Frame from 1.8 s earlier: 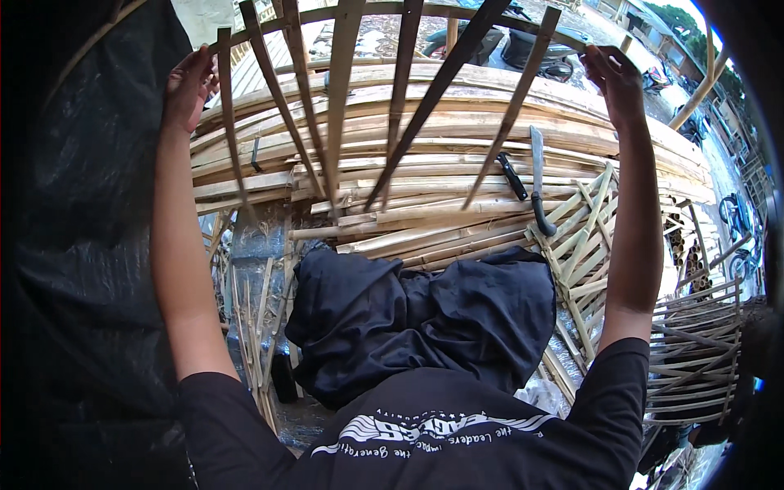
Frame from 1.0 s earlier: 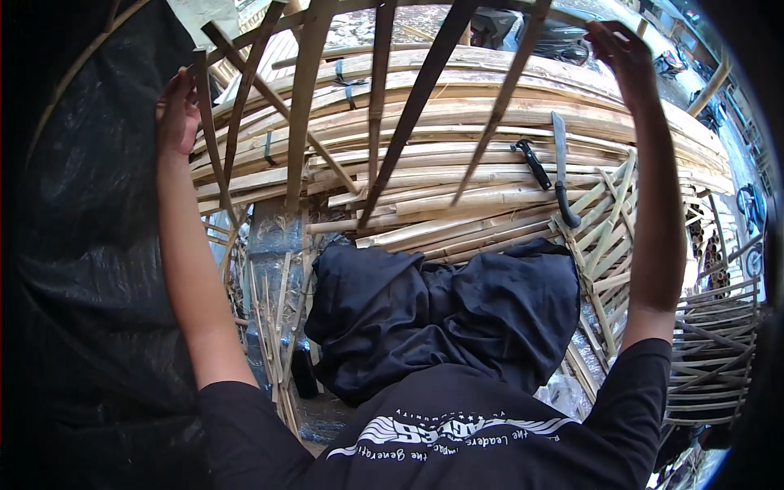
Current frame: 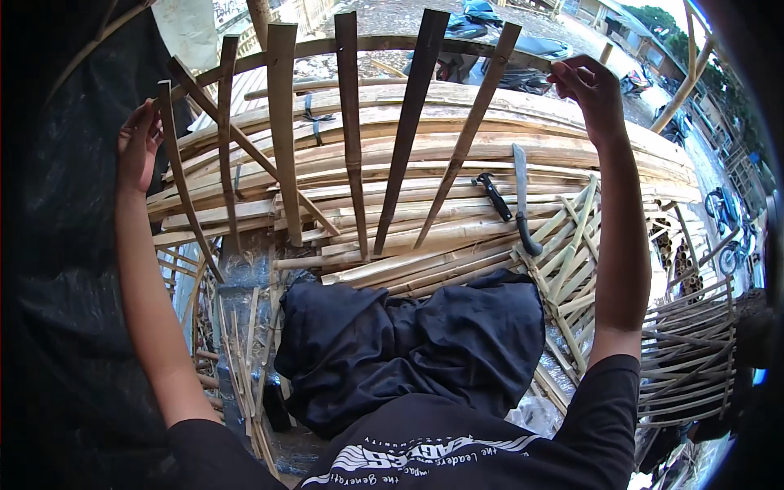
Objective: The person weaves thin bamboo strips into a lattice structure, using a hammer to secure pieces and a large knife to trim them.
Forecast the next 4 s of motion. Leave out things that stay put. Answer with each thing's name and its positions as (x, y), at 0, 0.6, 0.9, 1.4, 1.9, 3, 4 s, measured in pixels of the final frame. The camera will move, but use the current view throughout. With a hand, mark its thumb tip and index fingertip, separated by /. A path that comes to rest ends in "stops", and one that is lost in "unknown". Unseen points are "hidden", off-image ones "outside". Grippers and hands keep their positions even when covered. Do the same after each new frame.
bamboo slat frame with crosspiece: (284, 129) (328, 134) (318, 155) (296, 179) (313, 201) (334, 196) (324, 199)
left hand: (147, 111)/(152, 103) (171, 120)/(175, 112) (176, 124)/(178, 117) (169, 128)/(173, 121) (382, 130)/(377, 94) (428, 135)/(414, 130) (375, 153)/(382, 138)
right hand: (557, 65)/(552, 68) (567, 83)/(564, 81) (535, 137)/(542, 136) (500, 169)/(510, 170) (501, 161)/(516, 168) (511, 156)/(518, 153) (534, 168)/(548, 169)

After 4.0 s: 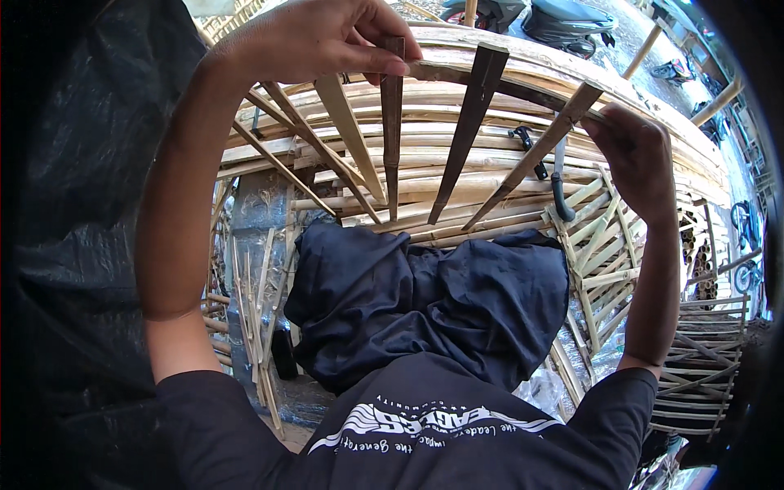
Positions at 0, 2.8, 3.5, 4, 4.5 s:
bamboo slat frame with crosspiece: (348, 129) hidden (396, 129) (369, 116) (397, 107)
left hand: (413, 77)/(421, 64) (297, 357)/(278, 345) (245, 268)/(226, 259) (211, 91)/(235, 43) (246, 94)/(253, 60)

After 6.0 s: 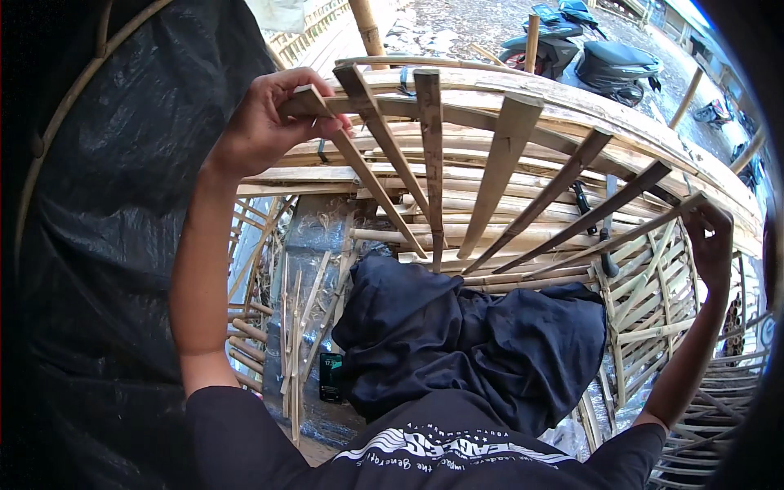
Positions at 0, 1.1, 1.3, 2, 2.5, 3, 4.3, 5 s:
bamboo slat frame with crosspiece: (499, 174) (462, 197) (472, 197) (484, 185) (468, 140) (437, 133) (474, 103) (466, 97)
left hand: (333, 124)/(331, 103) (410, 152)/(421, 129) (420, 149)/(434, 124) (426, 127)/(438, 112) (400, 52)/(411, 46) (370, 43)/(381, 33) unknown
right hand: (689, 218)/(702, 199) (668, 210)/(669, 210) (672, 213)/(674, 211) (676, 202)/(686, 207) (616, 228)/(629, 210) (567, 214)/(559, 221) (505, 260)/(524, 264) (496, 266)/(516, 268)

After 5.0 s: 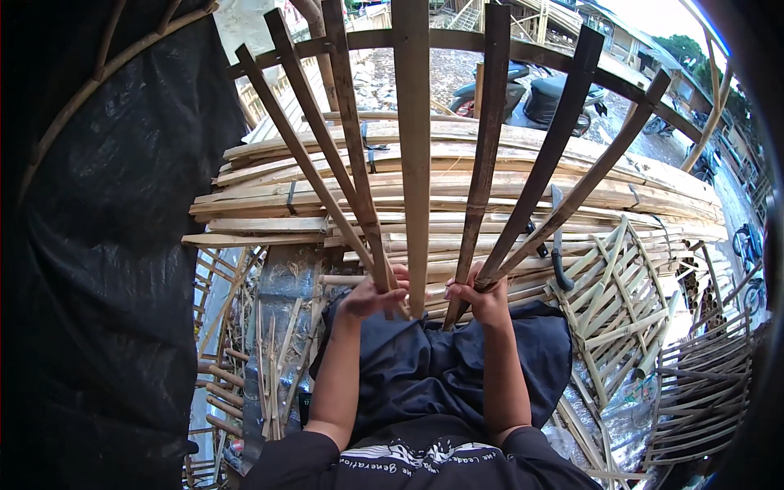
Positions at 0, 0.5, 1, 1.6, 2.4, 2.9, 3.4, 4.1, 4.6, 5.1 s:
bamboo slat frame with crosspiece: (415, 147) (414, 155) (421, 163) (411, 151) (422, 152) (430, 138) (419, 149) (442, 158) (457, 160) (450, 156)
left hand: (402, 294)/(413, 275) (397, 283)/(393, 273) (425, 294)/(419, 285) (421, 285)/(414, 276) (441, 278)/(432, 275) (441, 260)/(432, 258) (436, 258)/(427, 257) (445, 267)/(438, 270) (447, 275)/(440, 276) (440, 270)/(434, 270)
right hand: (452, 288)/(470, 287) (466, 281)/(483, 283) (464, 278)/(473, 269) (458, 288)/(473, 304) (471, 264)/(483, 263) (488, 240)/(498, 237) (488, 245)/(497, 244) (509, 260)/(512, 264) (509, 267)/(513, 269) (499, 272)/(503, 276)

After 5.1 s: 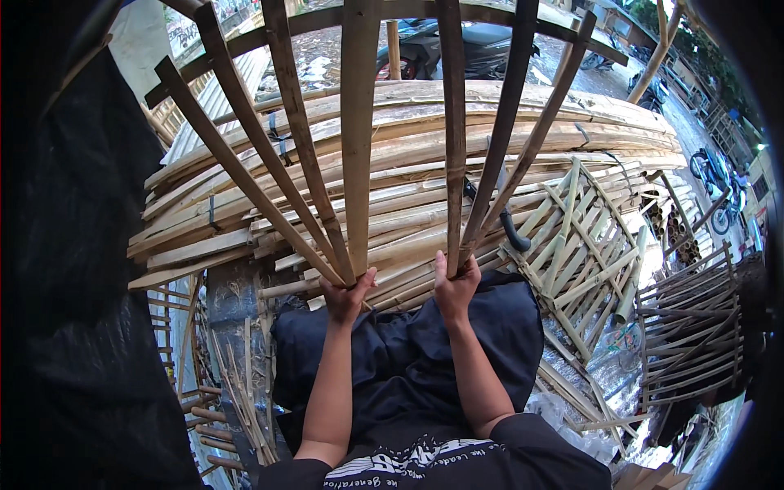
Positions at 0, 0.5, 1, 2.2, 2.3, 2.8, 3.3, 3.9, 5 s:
bamboo slat frame with crosspiece: (356, 135) (314, 158) (314, 155) (318, 140) (305, 144) (292, 130) (324, 165) (360, 217) (366, 232)
left hand: (371, 269)/(364, 270) (354, 269)/(332, 270) (344, 272)/(332, 273) (337, 253)/(324, 254) (335, 253)/(324, 252) (326, 239)/(314, 238) (339, 265)/(327, 265) (352, 289)/(336, 286) (355, 313)/(340, 293)
right hand: (440, 254)/(445, 258) (403, 276)/(416, 276) (417, 262)/(431, 260) (392, 245)/(404, 243) (387, 250)/(400, 247) (366, 269)/(381, 264) (406, 252)/(417, 254) (401, 274)/(414, 272) (397, 291)/(415, 283)

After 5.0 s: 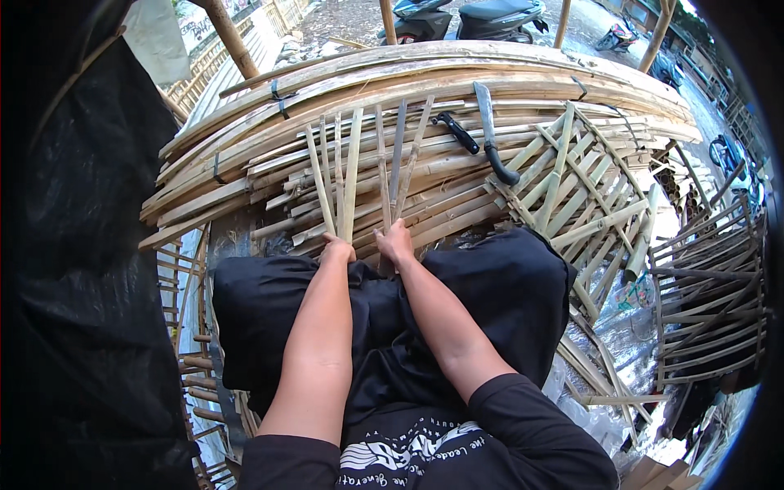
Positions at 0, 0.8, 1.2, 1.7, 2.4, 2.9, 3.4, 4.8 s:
bamboo slat frame with crosspiece: (352, 178) (334, 188) (334, 195) (338, 192) (332, 203) (330, 209) (332, 201) hidden
black claw hammer: (458, 132) (458, 132) (458, 132) (458, 132) (458, 132) (458, 132) (458, 132) (480, 116)
left hand: (343, 264)/(330, 246) (360, 281)/(327, 261) (365, 297)/(356, 293) (371, 293)/(363, 289) (392, 291)/(388, 287) (387, 302)/(385, 301) (382, 276)/(380, 270) unknown
right hand: (376, 230)/(397, 224) (369, 239)/(387, 234) (363, 234)/(386, 226) (358, 214)/(374, 209) (380, 252)/(386, 248) (374, 262)/(391, 259) (387, 220)/(401, 209) (488, 115)/(470, 123)

